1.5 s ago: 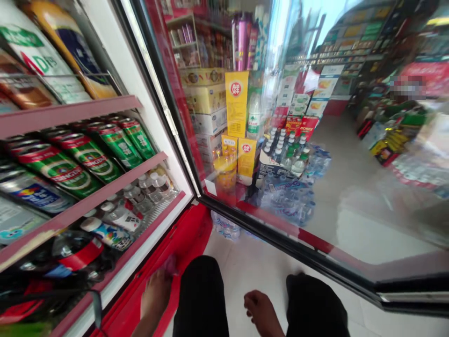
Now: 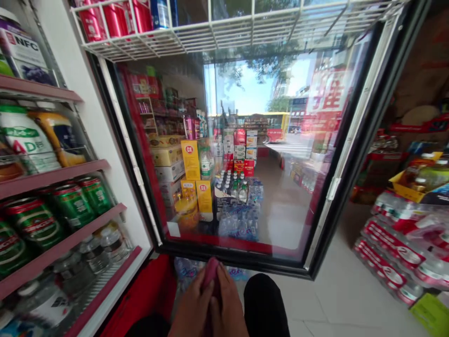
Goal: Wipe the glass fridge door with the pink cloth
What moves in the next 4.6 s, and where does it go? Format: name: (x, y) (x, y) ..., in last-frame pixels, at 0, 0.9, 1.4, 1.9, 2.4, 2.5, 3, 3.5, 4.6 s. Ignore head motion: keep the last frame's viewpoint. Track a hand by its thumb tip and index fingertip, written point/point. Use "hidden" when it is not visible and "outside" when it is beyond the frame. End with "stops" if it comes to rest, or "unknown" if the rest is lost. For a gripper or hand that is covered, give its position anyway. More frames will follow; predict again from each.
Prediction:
pink cloth: (210, 274) (291, 163) (276, 162) (240, 157) (196, 166) (195, 167) (210, 164) (170, 162) (163, 169)
left hand: (213, 280)/(213, 264) (261, 186)/(256, 174) (223, 192)/(220, 172) (198, 198)/(192, 179) (189, 204)/(184, 185) (187, 206)/(181, 185) (171, 209)/(160, 190) (163, 213)/(151, 193) (158, 220)/(146, 200)
right hand: (215, 297)/(218, 267) (273, 171)/(285, 155) (262, 176)/(266, 155) (229, 169)/(228, 151) (191, 182)/(181, 168) (193, 185)/(181, 172) (208, 183)/(198, 166) (167, 180)/(153, 164) (162, 186)/(149, 171)

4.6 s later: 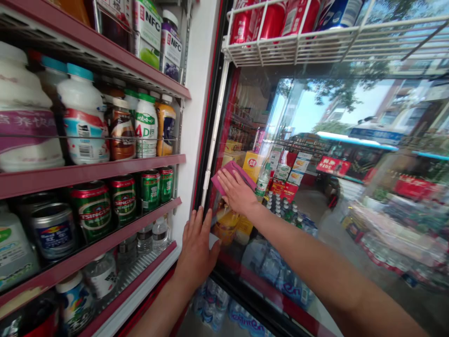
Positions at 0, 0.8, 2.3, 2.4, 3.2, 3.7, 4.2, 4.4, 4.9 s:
pink cloth: (233, 181) (280, 197) outside outside outside (378, 267) (323, 241) (304, 232) (245, 205)
left hand: (214, 238)/(211, 211) (249, 241)/(245, 211) (328, 282)/(327, 245) (328, 283)/(328, 246) (308, 287)/(308, 254) (279, 277)/(277, 247) (262, 251)/(255, 225) (248, 240)/(237, 218) (229, 234)/(219, 214)
right hand: (223, 196)/(218, 177) (264, 213)/(261, 189) (422, 259)/outside (426, 260)/outside (389, 281)/(439, 278) (332, 256)/(370, 249) (292, 240)/(311, 224) (276, 234)/(289, 216) (230, 215)/(229, 196)

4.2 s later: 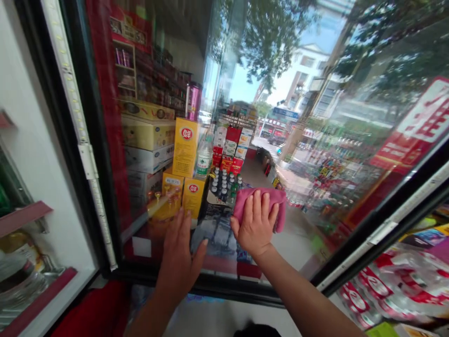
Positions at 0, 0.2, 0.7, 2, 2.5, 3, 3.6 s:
pink cloth: (260, 209) (242, 206) (173, 192) (254, 219) (178, 208) (161, 202) (226, 217)
left hand: (201, 240)/(188, 214) (181, 235)/(160, 212) (149, 239)/(122, 216) (163, 244)/(140, 221) (156, 242)/(131, 221) (153, 242)/(130, 220) (177, 244)/(160, 220)
right hand: (232, 216)/(248, 195) (216, 215)/(227, 193) (152, 210)/(145, 184) (240, 239)/(227, 223) (171, 231)/(152, 215) (157, 224)/(133, 211) (218, 238)/(203, 221)

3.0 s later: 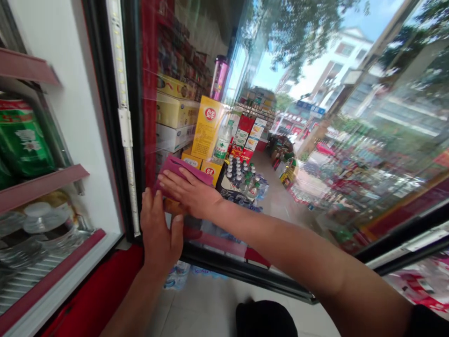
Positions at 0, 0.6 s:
pink cloth: (185, 179) (248, 203)
left hand: (180, 215)/(160, 191) (200, 221)/(187, 195)
right hand: (180, 199)/(160, 184) (238, 222)/(226, 203)

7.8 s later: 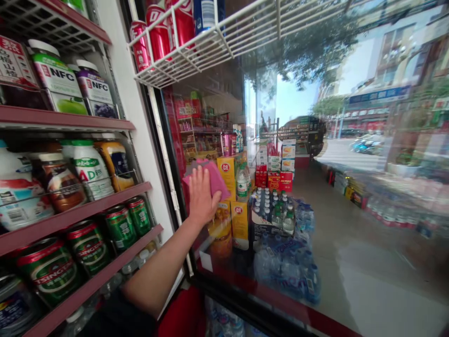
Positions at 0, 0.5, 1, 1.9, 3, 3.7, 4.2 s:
pink cloth: (206, 183) (246, 186) (247, 161) (307, 185) outside (279, 172) (197, 182)
left hand: (218, 190)/(205, 170) (264, 205)/(258, 175) (265, 176)/(249, 147) (321, 215)/(333, 179) outside (305, 201)/(304, 162) (218, 192)/(204, 170)

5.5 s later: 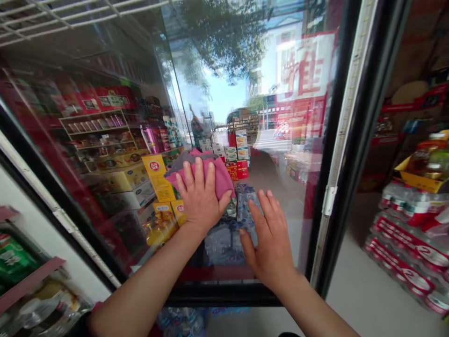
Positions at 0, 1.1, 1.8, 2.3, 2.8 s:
pink cloth: (200, 180) (297, 131) (257, 186) (211, 195) hidden
left hand: (229, 190)/(210, 162) (324, 159)/(330, 121) (273, 207)/(275, 180) (221, 211)/(227, 192) unknown
right hand: (246, 229)/(248, 202) (292, 236)/(303, 206) (276, 258)/(278, 226) (240, 276)/(236, 244) (204, 319)/(205, 278)

